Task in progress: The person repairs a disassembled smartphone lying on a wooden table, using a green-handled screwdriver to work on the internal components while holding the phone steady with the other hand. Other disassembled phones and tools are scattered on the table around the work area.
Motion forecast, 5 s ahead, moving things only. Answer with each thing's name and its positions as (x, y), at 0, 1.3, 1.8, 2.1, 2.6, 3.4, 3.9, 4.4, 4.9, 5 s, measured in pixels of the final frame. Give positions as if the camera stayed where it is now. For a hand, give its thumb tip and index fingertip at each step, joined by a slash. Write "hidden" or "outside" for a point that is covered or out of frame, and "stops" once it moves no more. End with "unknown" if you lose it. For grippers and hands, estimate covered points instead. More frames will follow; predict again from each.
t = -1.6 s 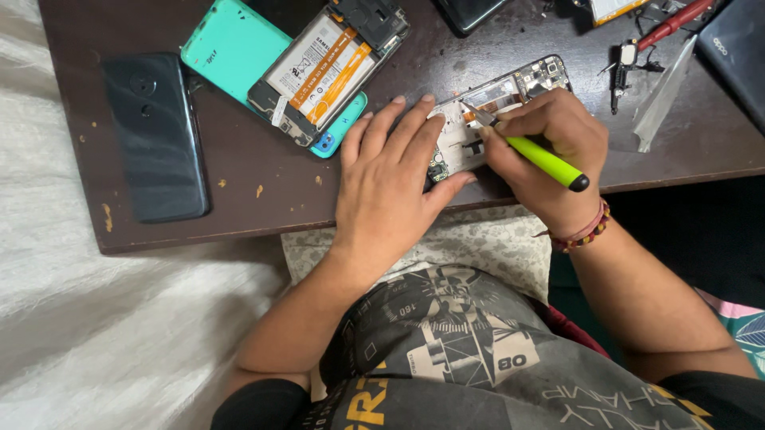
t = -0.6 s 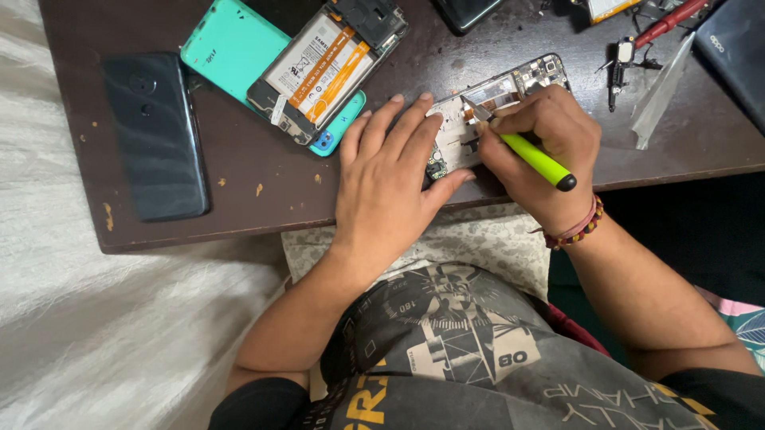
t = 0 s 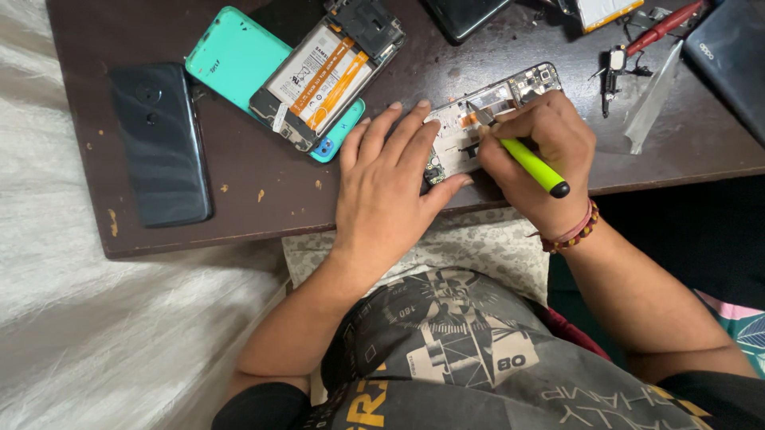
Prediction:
green-handled craft knife: (521, 153) (536, 157) (534, 154) (534, 153) (537, 151) (532, 155) (524, 155) (535, 157) stops
right hand: (487, 134)/(507, 133) (493, 140)/(521, 144) (491, 139)/(518, 143) (491, 139)/(515, 143) (493, 134)/(522, 141) (490, 140)/(515, 143) (486, 138)/(508, 143) (490, 142)/(515, 145) stops

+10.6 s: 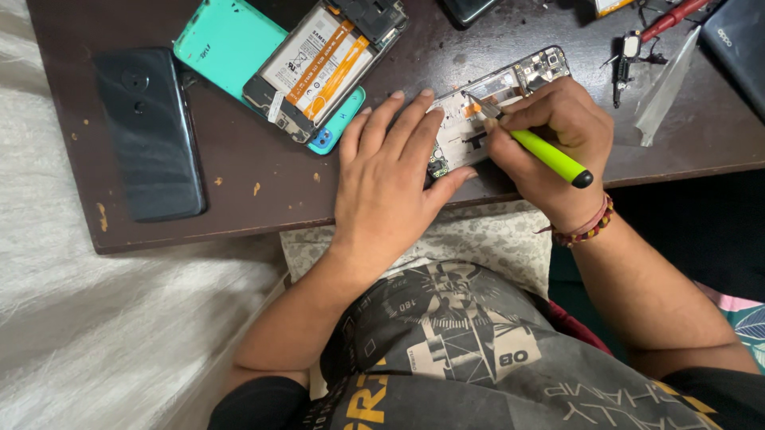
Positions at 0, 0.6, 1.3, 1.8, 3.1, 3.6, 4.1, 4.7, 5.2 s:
green-handled craft knife: (531, 142) (537, 141) (531, 142) (527, 145) (506, 153) (494, 161) (497, 150) (512, 153) (506, 159)
right hand: (488, 127)/(517, 130) (492, 124)/(521, 129) (488, 124)/(516, 131) (487, 127)/(514, 132) (473, 136)/(496, 137) (466, 147)/(481, 141) (468, 138)/(488, 135) (478, 134)/(504, 136) (471, 138)/(495, 140)

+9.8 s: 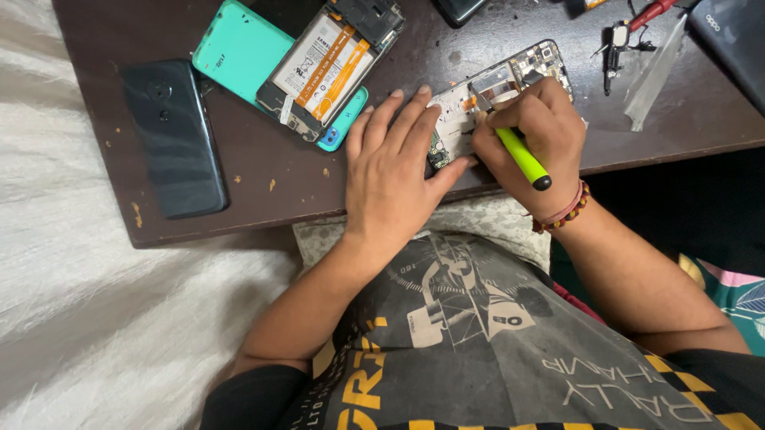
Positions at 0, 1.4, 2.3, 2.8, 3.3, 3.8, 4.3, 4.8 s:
green-handled craft knife: (510, 141) (542, 130) (546, 118) (547, 125) (582, 144) (519, 96) (476, 105) (471, 101)
left hand: (463, 163)/(434, 107) (457, 152)/(434, 106) (457, 146)/(437, 108) (451, 150)/(434, 114) (449, 153)/(431, 120) (449, 155)/(432, 123) (444, 158)/(430, 126) (443, 153)/(429, 121)
right hand: (480, 121)/(500, 121) (507, 103)/(529, 115) (509, 98)/(530, 108) (515, 98)/(535, 96) (565, 104)/(555, 94) (489, 94)/(504, 65) (463, 105)/(473, 93) (459, 108)/(470, 83)

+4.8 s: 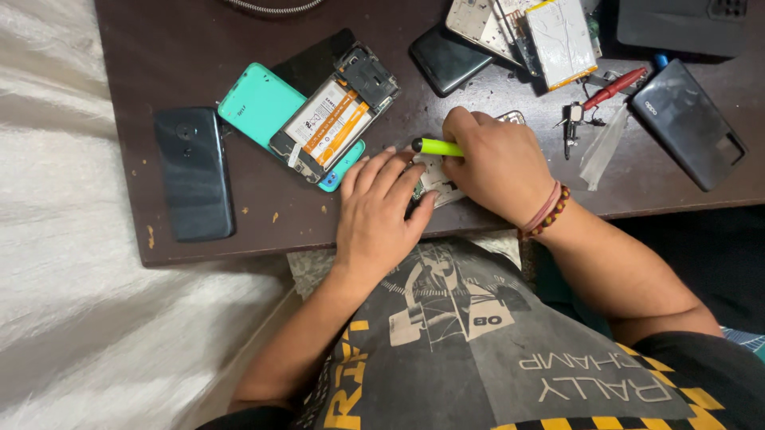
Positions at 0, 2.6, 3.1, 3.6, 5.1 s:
green-handled craft knife: (458, 150) (486, 217) (546, 189) (583, 169) (529, 187)
right hand: (447, 156)/(457, 136) (485, 186)/(461, 213) (572, 170)/(524, 189) (619, 151)/(578, 157) (494, 176)/(513, 173)

